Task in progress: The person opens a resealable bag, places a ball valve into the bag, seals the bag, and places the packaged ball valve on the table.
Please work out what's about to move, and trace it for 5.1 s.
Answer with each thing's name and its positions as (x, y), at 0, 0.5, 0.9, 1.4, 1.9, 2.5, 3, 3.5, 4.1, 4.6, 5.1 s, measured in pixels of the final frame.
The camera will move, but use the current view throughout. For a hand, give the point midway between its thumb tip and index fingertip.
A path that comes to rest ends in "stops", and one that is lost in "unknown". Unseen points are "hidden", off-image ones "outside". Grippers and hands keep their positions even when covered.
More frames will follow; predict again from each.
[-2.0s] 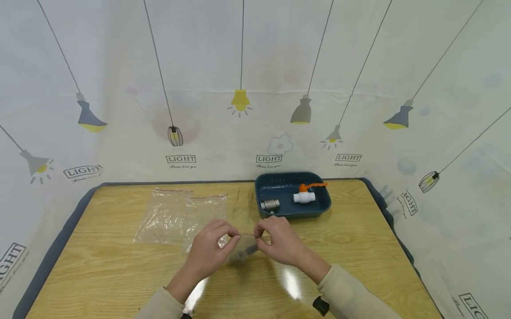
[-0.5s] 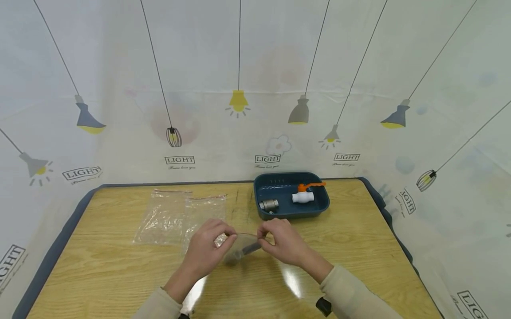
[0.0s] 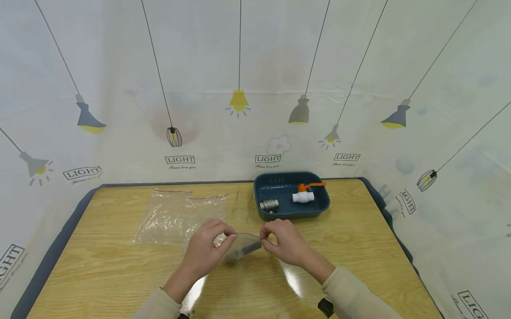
right hand: (261, 237) (263, 237) (265, 237) (267, 238) (246, 232) (241, 234) (243, 235) (244, 233) (253, 233) (260, 233) (264, 233)

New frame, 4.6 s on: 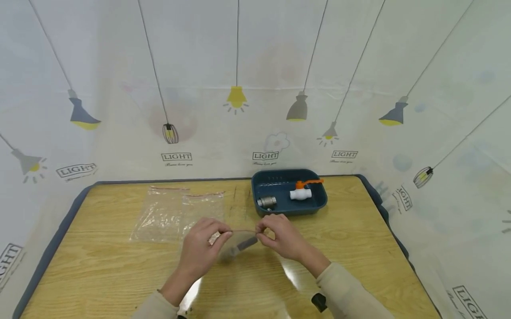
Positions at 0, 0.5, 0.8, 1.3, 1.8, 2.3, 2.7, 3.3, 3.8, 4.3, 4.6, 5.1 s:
clear zip bag containing blue-handled metal ball valve: (238, 245) (237, 245) (237, 245) (236, 246) (239, 246) (240, 247) (241, 251) (245, 256) (258, 253) (287, 245) (310, 243) (336, 238)
left hand: (234, 229) (233, 228) (234, 228) (234, 229) (236, 228) (234, 227) (230, 227) (228, 229) (222, 238) (212, 244) (210, 245) (207, 246)
right hand: (258, 231) (262, 231) (263, 232) (260, 235) (253, 235) (252, 237) (253, 239) (259, 239) (271, 237) (299, 231) (320, 230) (341, 223)

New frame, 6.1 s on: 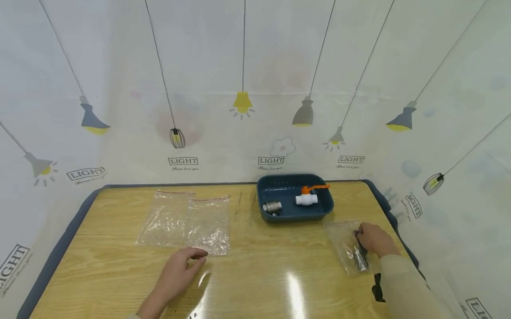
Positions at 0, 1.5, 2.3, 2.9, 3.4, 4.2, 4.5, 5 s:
empty clear zip bag with red seal: (208, 226) (208, 226) (210, 228) (221, 244) (229, 252) (236, 256) (238, 256) (234, 263)
left hand: (210, 252) (203, 222) (211, 219) (211, 215) (210, 222) (220, 226) (223, 221) (231, 223)
right hand: (355, 232) (290, 239) (263, 246) (261, 249) (262, 250) (262, 249) (260, 248) (260, 234)

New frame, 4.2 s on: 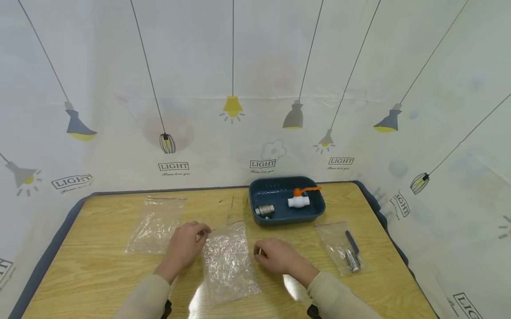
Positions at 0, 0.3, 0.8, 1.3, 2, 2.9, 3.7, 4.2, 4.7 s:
empty clear zip bag with red seal: (229, 261) (231, 261) (226, 268) (228, 278) (231, 281) (231, 281) (231, 277) (228, 274) (227, 274)
left hand: (212, 231) (216, 226) (223, 227) (235, 236) (239, 241) stops
right hand: (255, 253) (253, 252) (253, 237) (246, 235) (243, 239) (243, 245) stops

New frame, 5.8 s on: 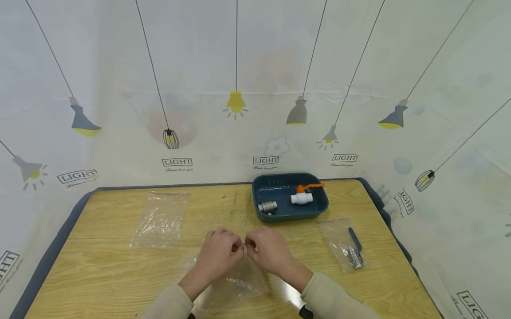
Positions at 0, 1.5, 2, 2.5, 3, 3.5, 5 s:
empty clear zip bag with red seal: (229, 272) (224, 268) stops
left hand: (242, 244) (244, 239) (244, 238) (243, 234) (242, 233) (242, 234) (239, 230)
right hand: (249, 243) (248, 244) (249, 246) (249, 246) (250, 246) (251, 249) (257, 260)

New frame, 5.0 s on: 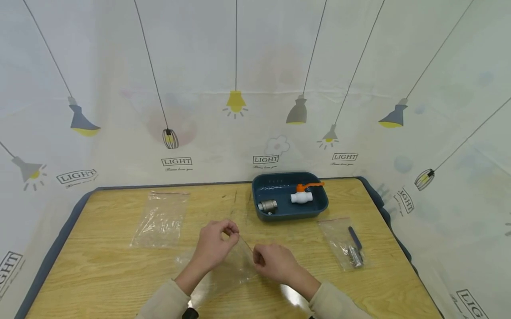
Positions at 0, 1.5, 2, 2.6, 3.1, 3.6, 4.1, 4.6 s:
empty clear zip bag with red seal: (221, 265) (222, 254) stops
left hand: (239, 230) (245, 242) (240, 247) (239, 246) (231, 244) (235, 242) stops
right hand: (258, 259) (249, 247) (247, 245) (249, 246) (260, 244) (256, 244) (254, 241) (266, 225)

